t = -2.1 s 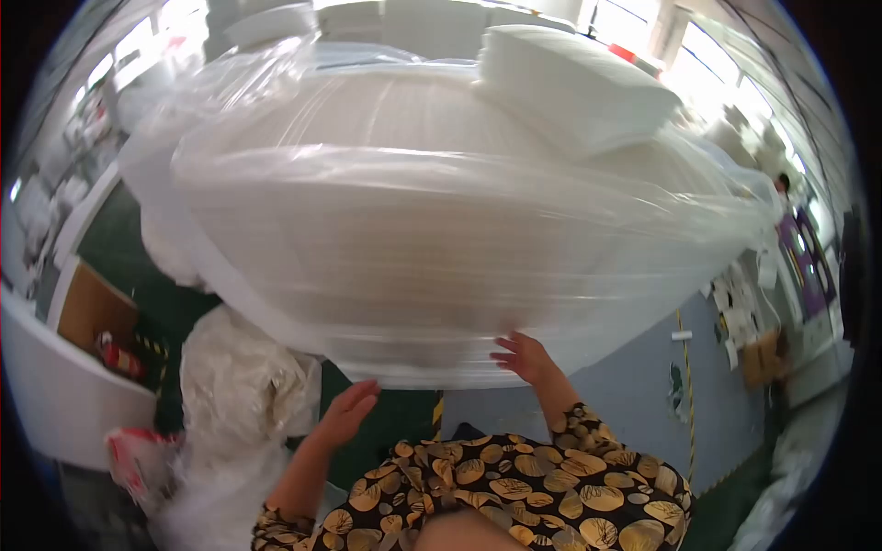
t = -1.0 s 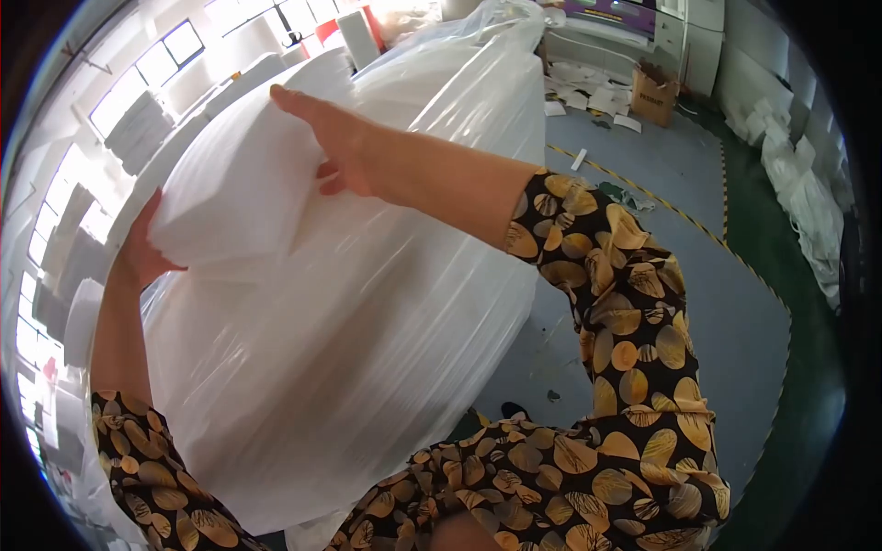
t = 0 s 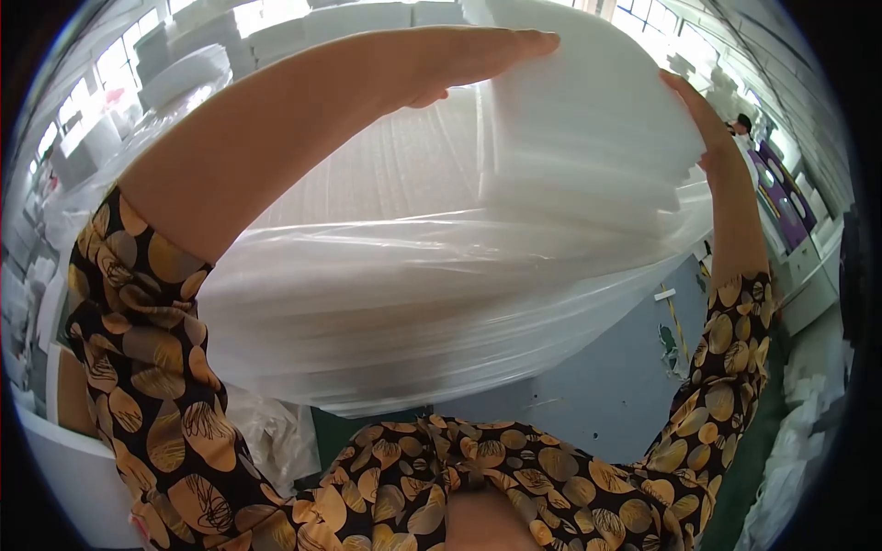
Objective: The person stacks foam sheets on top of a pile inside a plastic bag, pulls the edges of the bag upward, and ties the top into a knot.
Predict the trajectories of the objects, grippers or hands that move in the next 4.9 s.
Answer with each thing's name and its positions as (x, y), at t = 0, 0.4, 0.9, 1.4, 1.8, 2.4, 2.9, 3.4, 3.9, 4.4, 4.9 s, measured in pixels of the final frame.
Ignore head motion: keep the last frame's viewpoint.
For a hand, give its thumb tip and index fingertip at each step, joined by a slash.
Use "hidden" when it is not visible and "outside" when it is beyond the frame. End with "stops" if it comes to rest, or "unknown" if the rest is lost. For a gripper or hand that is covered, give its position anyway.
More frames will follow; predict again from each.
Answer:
thick stack of white foam sheets: (593, 110) (538, 55) (433, 145) (451, 113) (413, 127) (165, 181) stops
stack of white foam sheets: (586, 207) (586, 207) (586, 207) (586, 207) (586, 207) (586, 207) (481, 138) (526, 159) (502, 160) (451, 94) (437, 93)
large clear plastic bag: (441, 296) (441, 296) (441, 296) (430, 286) (462, 286) (462, 286) (462, 286) (454, 295) (578, 259) (448, 270) (417, 304)
left hand: (556, 50)/(522, 49) outside/(450, 0) (318, 134)/(331, 176) (207, 177)/(196, 121) (292, 76)/(271, 97) (599, 49)/(506, 14) (391, 104)/(363, 145) (425, 106)/(408, 145) (296, 32)/(347, 56) (321, 71)/(340, 97) (412, 191)/(456, 42)
right hand: (666, 73)/(643, 76) (657, 16)/(626, 14) (535, 105)/(522, 129) (526, 78)/(515, 98) (535, 73)/(543, 93) (718, 135)/(708, 149) (641, 213)/(634, 183) (641, 125)/(640, 112) outside (610, 45)/(603, 32) (670, 311)/(657, 279)

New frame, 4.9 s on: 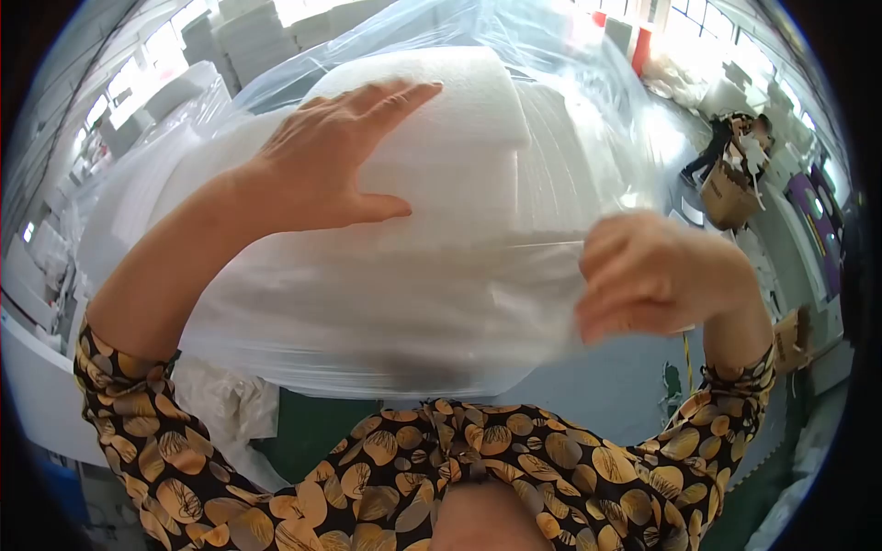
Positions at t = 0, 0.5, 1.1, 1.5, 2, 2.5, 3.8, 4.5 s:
thick stack of white foam sheets: (200, 172) (200, 172) (200, 172) (200, 172) (200, 172) (200, 172) (200, 172) (302, 137)
stack of white foam sheets: (427, 124) (425, 122) (470, 112) (476, 116) (439, 113) (479, 147) (633, 154) (633, 154)
large clear plastic bag: (407, 296) (417, 286) (417, 286) (417, 286) (417, 286) (417, 286) (379, 307) (434, 272)
left hand: (396, 210)/(432, 88) (401, 159)/(430, 102) (412, 156)/(469, 115) (431, 170)/(485, 121) (337, 21)/(355, 67) (377, 61)/(363, 65) (146, 117)/(124, 134) (225, 91)/(232, 117)
right hand: (591, 334)/(593, 303) (511, 225)/(501, 180) (592, 181)/(583, 166) (590, 173)/(579, 146) (522, 26)/(527, 55) (537, 50)/(531, 65) (656, 88)/(634, 40) (381, 45)/(391, 68)

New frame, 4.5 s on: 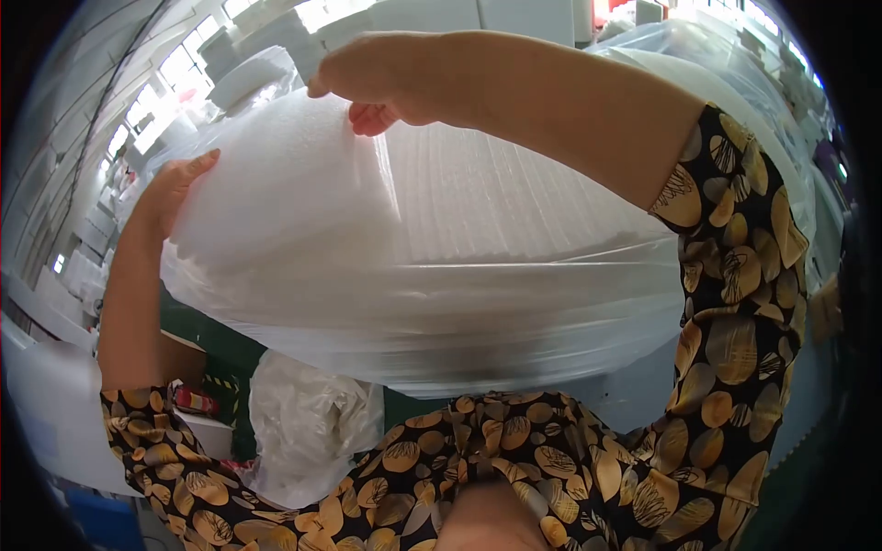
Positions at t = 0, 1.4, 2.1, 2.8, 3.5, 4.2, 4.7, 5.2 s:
thick stack of white foam sheets: (283, 186) (450, 120) (367, 152) (413, 158) (484, 171) stops
stack of white foam sheets: (703, 90) (703, 90) (703, 90) (566, 79) (687, 74) stops
thin stack of white foam sheets: hidden hidden hidden hidden (142, 206) (210, 194) (289, 189) (311, 166)
left hand: (219, 148)/(232, 167) (341, 112)/(307, 81) (349, 122)/(340, 87) unknown
right hand: (335, 87)/(356, 103) (534, 88)/(540, 93) (346, 116)/(357, 82) (541, 65)/(565, 56) outside (397, 20)/(360, 1) (424, 94)/(399, 90) (414, 105)/(405, 82)

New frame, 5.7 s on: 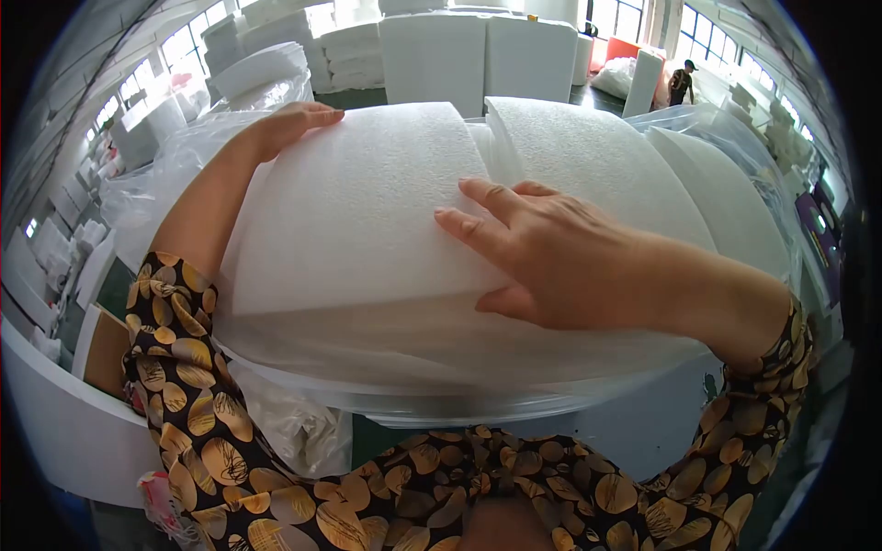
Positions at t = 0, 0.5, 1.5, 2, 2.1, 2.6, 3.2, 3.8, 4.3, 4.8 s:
thick stack of white foam sheets: (593, 172) (593, 172) (571, 225) (379, 246) stops
stack of white foam sheets: (724, 193) (724, 193) (724, 193) (724, 193) (724, 193) (638, 198) (591, 207) (563, 197) (578, 178) (554, 179)
thin stack of white foam sheets: (358, 214) (383, 222) (338, 312) stops
large clear plastic bag: (462, 358) (462, 358) (462, 358) (462, 358) (462, 358) (462, 358) (462, 358) (462, 358) (504, 318) (476, 307)
left hand: (342, 111)/(340, 124) (361, 105)/(346, 92) (513, 106)/(493, 116) (478, 112)/(455, 87) (477, 102)/(454, 76) (528, 174)/(589, 127) (461, 176)/(546, 156) (555, 172)/(539, 131) (581, 162)/(562, 124) (517, 143)/(536, 128)
right hand: (485, 286)/(460, 205) (575, 169)/(562, 104) (674, 283)/(688, 187) (646, 272)/(649, 211) (720, 201)/(710, 166) (704, 161)/(695, 164) (655, 179)/(651, 191) (628, 136)/(638, 103) outside (682, 167)/(675, 161)

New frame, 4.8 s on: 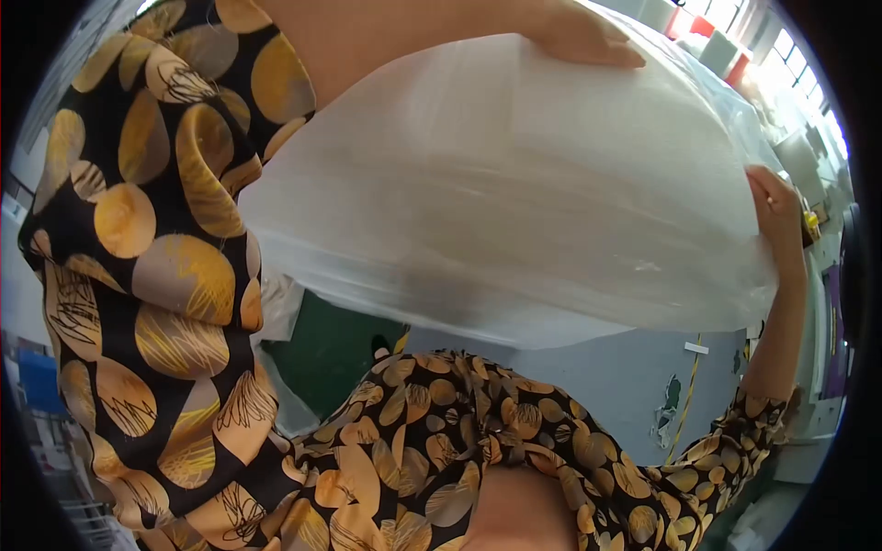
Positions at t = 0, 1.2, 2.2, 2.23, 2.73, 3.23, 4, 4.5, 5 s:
stack of white foam sheets: (620, 124) (708, 244) stops
large clear plastic bag: (503, 220) hidden (522, 190) (530, 193) (571, 223) (530, 200) (499, 194) (472, 190) (478, 186)

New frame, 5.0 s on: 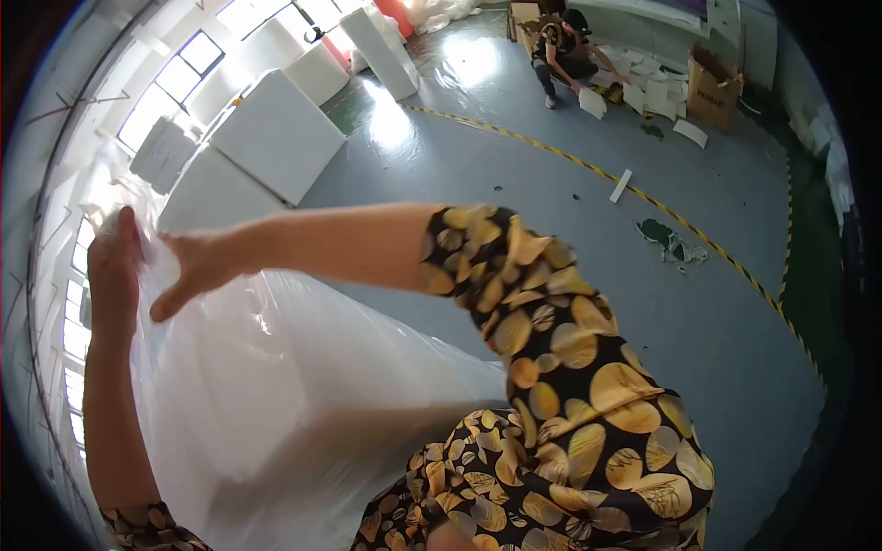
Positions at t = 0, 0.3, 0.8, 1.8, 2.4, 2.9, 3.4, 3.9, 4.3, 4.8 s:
large clear plastic bag: (289, 393) (286, 415) (288, 416) (256, 395) (277, 381) (272, 372) (273, 384) (273, 391) (267, 418) (281, 392)
left hand: (130, 220)/(144, 232) (171, 218)/(169, 205) (224, 340)/(209, 297) (197, 346)/(204, 373) (194, 348)/(202, 377) (197, 349)/(206, 371) (197, 351)/(205, 372) (196, 351)/(206, 371) (197, 348)/(203, 368) (188, 342)/(195, 375)
right hand: (158, 325)/(160, 245) (132, 289)/(138, 291) (141, 315)/(144, 306) (290, 431)/(277, 456) outside outside outside outside (282, 387)/(253, 319) (347, 373)/(327, 370)

